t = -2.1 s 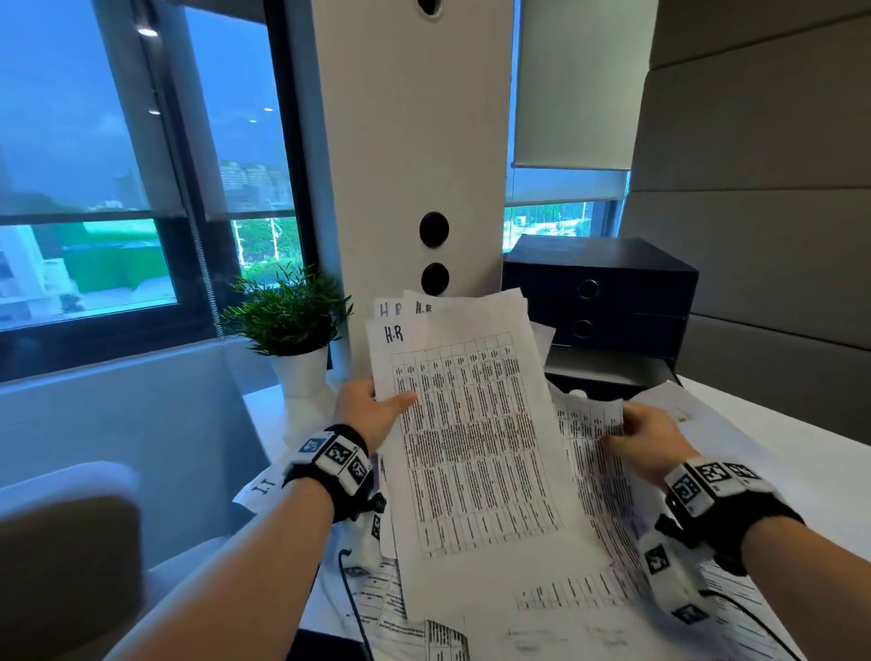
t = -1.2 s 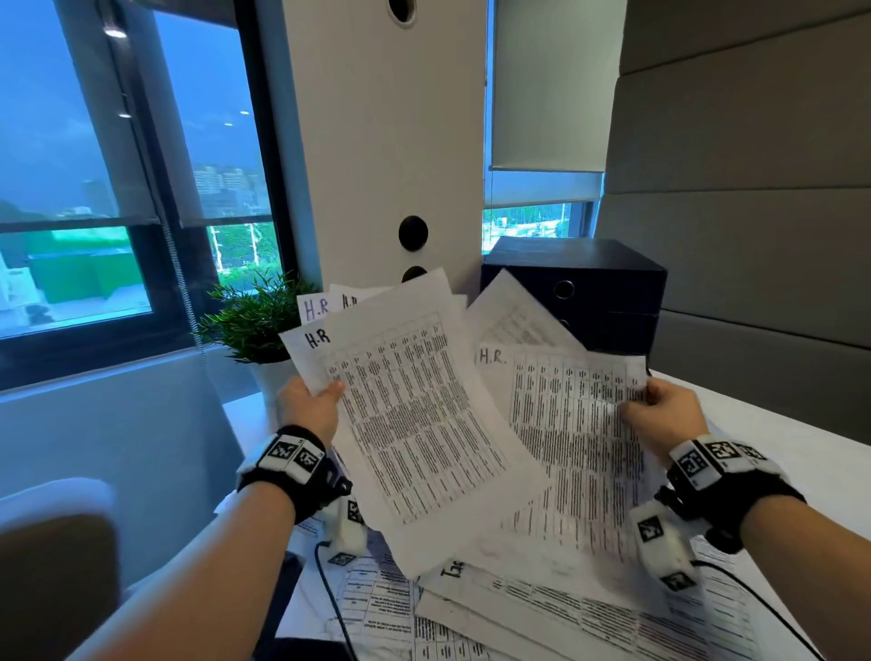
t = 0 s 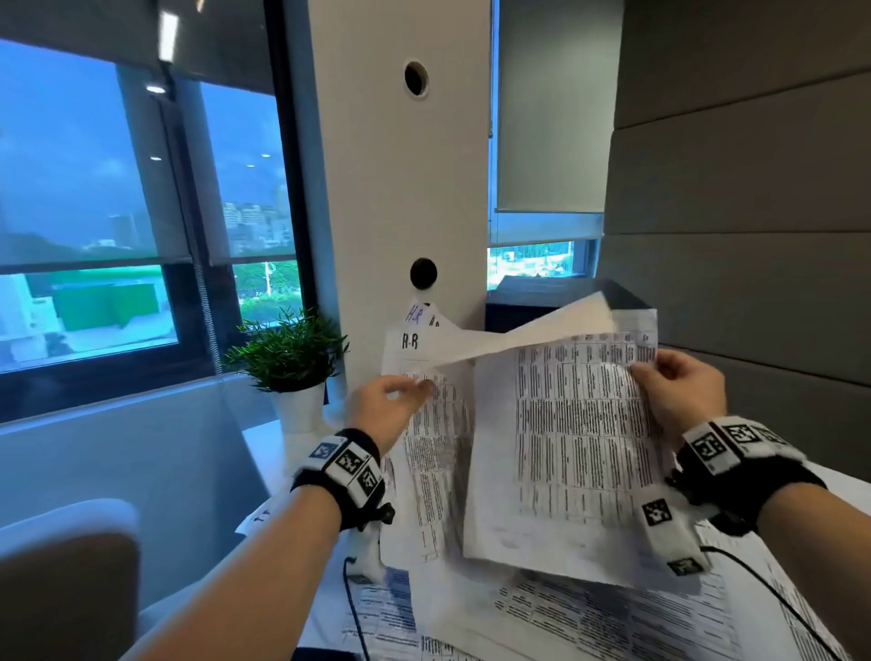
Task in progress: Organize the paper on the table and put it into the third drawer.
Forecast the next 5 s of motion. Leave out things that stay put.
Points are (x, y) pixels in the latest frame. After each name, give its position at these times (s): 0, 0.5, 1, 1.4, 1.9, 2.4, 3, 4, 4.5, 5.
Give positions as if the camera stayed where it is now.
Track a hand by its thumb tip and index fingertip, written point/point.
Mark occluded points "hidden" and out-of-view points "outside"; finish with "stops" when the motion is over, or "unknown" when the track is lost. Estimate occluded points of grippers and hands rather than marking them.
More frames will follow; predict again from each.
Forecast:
stack of printed papers: (429, 436) (438, 381) (433, 380) (462, 414) (411, 414) (456, 388) (542, 342) (549, 400) (499, 405) (526, 434)
sheet with small blue H.R. label: (565, 450) (534, 450) (508, 463) (498, 474) (432, 459) (471, 461) (548, 406) (553, 437) (504, 419) (532, 455)
left hand: (434, 376)/(420, 381) (447, 375)/(424, 355) (395, 360)/(421, 379) (427, 399)/(390, 380) (358, 369)/(341, 359) (375, 334)/(365, 312) (482, 322)/(399, 267) (513, 410)/(463, 390) (460, 410)/(439, 412) (482, 431)/(464, 426)
right hand: (634, 362)/(633, 354) (589, 360)/(591, 373) (582, 420)/(592, 420) (561, 391)/(555, 408) (529, 572)/(530, 507) (520, 382)/(533, 349) (610, 330)/(610, 332) (586, 418)/(595, 391) (658, 583)/(676, 505) (694, 579)/(707, 525)

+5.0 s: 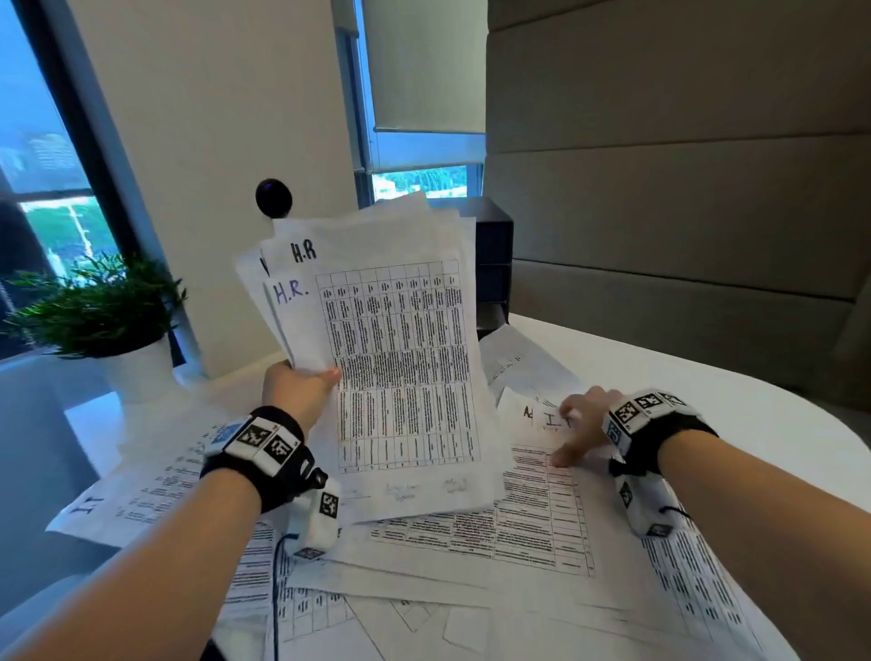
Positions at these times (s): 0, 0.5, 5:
stack of printed papers: (388, 361) (403, 381) (401, 325)
sheet with small blue H.R. label: (395, 382) (406, 398) hidden
left hand: (338, 365)/(320, 364) (355, 369)/(319, 368) (330, 319)/(318, 316)
right hand: (545, 466)/(561, 418) (575, 458)/(576, 412) (476, 243)/(475, 223)

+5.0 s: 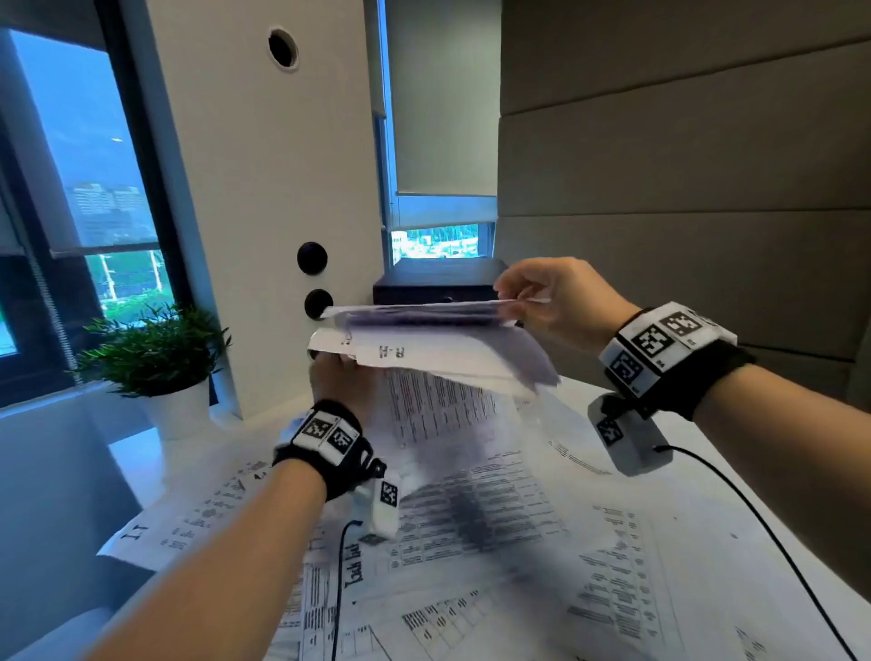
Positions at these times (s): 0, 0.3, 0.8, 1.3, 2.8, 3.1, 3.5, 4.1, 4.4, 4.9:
stack of printed papers: (429, 375) (380, 396) (304, 428) (245, 414) (255, 465) (219, 457) (272, 507) (175, 446) (170, 443) (138, 439)
sheet with small blue H.R. label: hidden (384, 405) (308, 441) (253, 427) (257, 481) (200, 429) hidden hidden hidden hidden
sheet labeled Task list: (456, 511) (456, 511) (426, 522) (428, 514) (331, 529) (245, 526) (269, 525) (179, 459) (175, 452) (141, 449)
sheets with large blue H.R. label: hidden hidden hidden hidden hidden hidden hidden (401, 481) (387, 482) (409, 503)
left hand: (364, 367)/(353, 364) (328, 400)/(287, 385) (244, 441)/(223, 448) (192, 442)/(172, 441) (211, 480)/(203, 448) (194, 463)/(195, 451) (202, 507)/(203, 475) (100, 474)/(89, 453) (94, 474)/(87, 453) (58, 470)/(48, 447)
right hand: (497, 309)/(496, 292) (516, 407)/(522, 368) (467, 502)/(464, 432) (474, 516)/(461, 467) (329, 407)/(325, 425) (250, 414)/(243, 439) (319, 462)/(325, 444) (407, 524)/(401, 531) (425, 502)/(426, 502) (365, 558)/(401, 536)

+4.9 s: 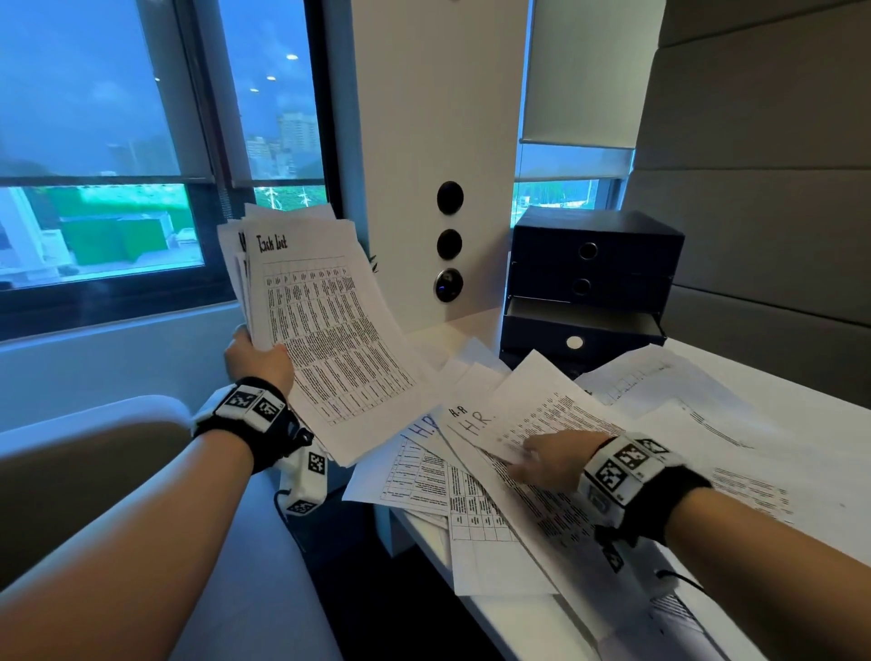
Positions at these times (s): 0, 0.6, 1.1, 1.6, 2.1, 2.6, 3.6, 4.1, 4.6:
stack of printed papers: (324, 334) (316, 331) (343, 334) (401, 326) (435, 355) (428, 354) (439, 351) (446, 351) (427, 353)
sheet labeled Task list: (329, 341) (323, 340) (347, 341) (405, 333) (440, 362) (434, 357) (444, 358) (451, 358) (433, 357)
sheets with large blue H.R. label: (544, 429) (559, 423) (555, 409) (589, 400) (650, 451) (645, 442) (647, 444) (646, 437) (642, 429)
left hand: (275, 346)/(266, 328) (265, 346)/(260, 327) (291, 344)/(284, 325) (349, 333)/(340, 314) (387, 352)/(378, 336) (383, 348)/(373, 330) (390, 348)/(382, 329) (395, 347)/(387, 328) (381, 346)/(375, 329)
right hand: (503, 466)/(530, 458) (524, 428)/(529, 433) (529, 446)/(537, 448) (587, 391)/(579, 383) (654, 524)/(654, 512) (657, 481)/(674, 499) (586, 504)/(607, 503) (584, 499)/(623, 495) (627, 461)/(615, 456)

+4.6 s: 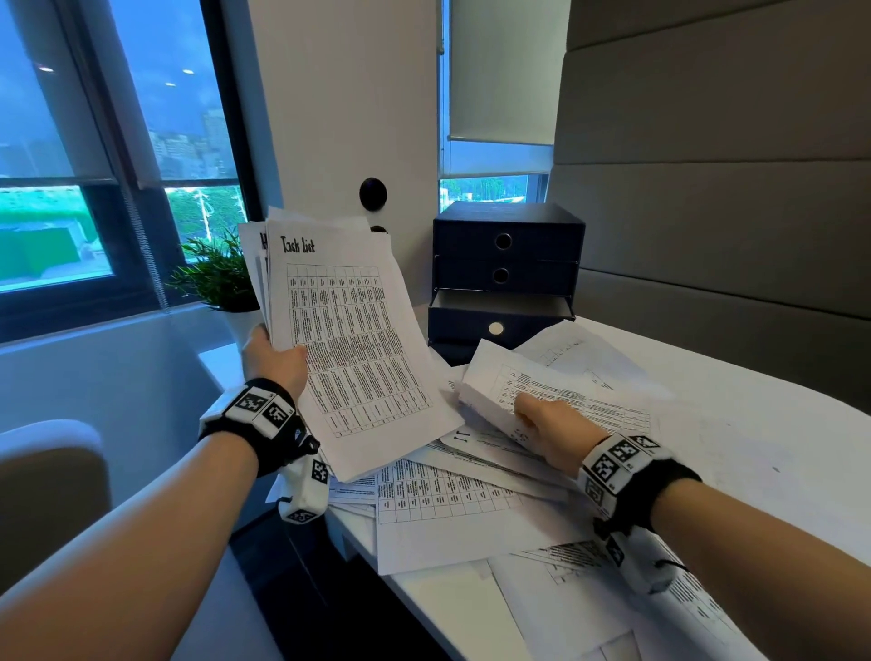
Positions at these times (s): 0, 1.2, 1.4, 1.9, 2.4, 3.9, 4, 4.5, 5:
stack of printed papers: (347, 348) (431, 391) (401, 395) (420, 395) (467, 257) (376, 387) (380, 390) (451, 394) (491, 406)
sheet labeled Task list: (354, 352) (431, 398) (403, 368) (392, 320) hidden hidden hidden hidden hidden
sheets with large blue H.R. label: (551, 402) (495, 364) (459, 395) (434, 408) (475, 258) (382, 397) (387, 399) (456, 401) (494, 417)
printed text sheet: hidden hidden hidden hidden hidden (512, 437) (518, 428) (605, 366) (631, 429)
left hand: (298, 345)/(290, 328) (390, 366)/(407, 342) (394, 364)/(411, 363) (384, 409)/(380, 372) (418, 277)/(348, 199) (314, 403)/(312, 398) (326, 404)/(321, 414) (400, 396)/(397, 412) (446, 396)/(407, 403)
right hand: (540, 433)/(528, 429) (496, 324)/(487, 333) (445, 352)/(430, 352) (480, 368)/(503, 330) (526, 274)/(524, 284) (531, 422)/(548, 409) (541, 409)/(544, 406) (642, 374)/(644, 360) (641, 423)/(633, 403)

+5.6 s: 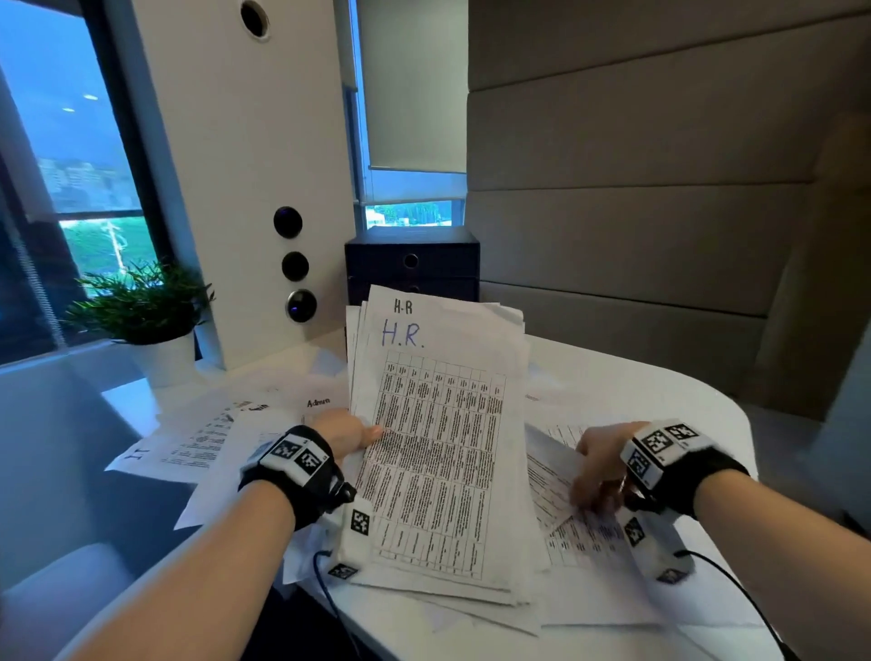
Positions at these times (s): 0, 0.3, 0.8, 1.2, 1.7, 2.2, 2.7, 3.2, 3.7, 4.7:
stack of printed papers: (435, 447) (433, 447) (420, 453) (417, 427) (388, 393) (363, 385) (352, 377) (359, 380) (359, 377) (374, 408)
sheets with large blue H.R. label: (435, 457) (433, 458) (420, 463) (419, 437) (392, 406) (366, 397) (356, 389) (361, 391) (361, 388) hidden
printed text sheet: (551, 484) (560, 492) (532, 488) (529, 428) (445, 384) (445, 384) (445, 384) (445, 384) (445, 384) hidden
sheet with black H.R. label: (582, 488) (582, 488) (582, 488) (582, 488) (582, 488) (553, 459) (554, 459) (537, 457) (513, 437) (341, 375)
left hand: (372, 415)/(358, 435) (376, 425)/(347, 449) (366, 431)/(339, 464) (365, 436)/(370, 424) (343, 393)/(332, 386) (318, 386)/(308, 379) (309, 381)/(297, 375) (313, 381)/(306, 377) (315, 379)/(305, 373) (337, 399)/(337, 381)
right hand: (569, 503)/(583, 493) (569, 504)/(582, 498) (511, 464)/(529, 449) (528, 436)/(516, 389) (540, 437)/(526, 407) (535, 430)/(534, 408) (533, 433)/(528, 418) (543, 434)/(537, 413) (523, 412)/(519, 391) (405, 329)/(413, 297)

